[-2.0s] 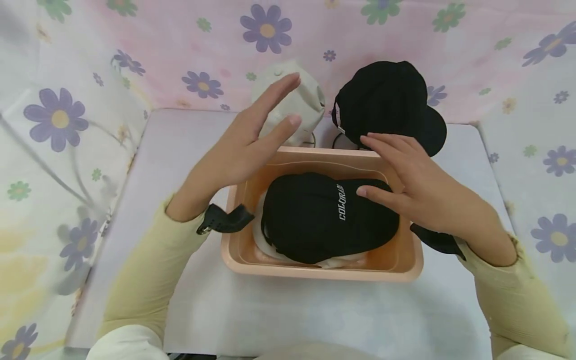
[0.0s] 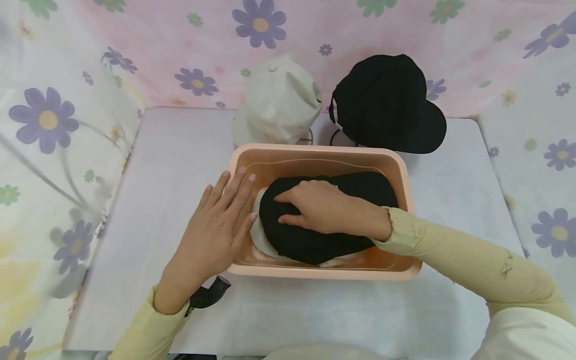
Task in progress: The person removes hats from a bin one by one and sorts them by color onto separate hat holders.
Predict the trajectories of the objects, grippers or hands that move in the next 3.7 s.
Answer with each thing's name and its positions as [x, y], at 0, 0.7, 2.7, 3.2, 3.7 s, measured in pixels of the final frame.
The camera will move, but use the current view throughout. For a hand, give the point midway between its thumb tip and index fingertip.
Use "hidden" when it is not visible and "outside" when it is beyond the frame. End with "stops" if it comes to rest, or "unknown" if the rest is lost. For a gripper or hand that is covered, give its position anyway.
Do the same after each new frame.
black cap with COLORADO lettering: [326, 218] [325, 219] [324, 188] hidden hidden
right hand: [270, 212] [267, 216] [337, 149] unknown

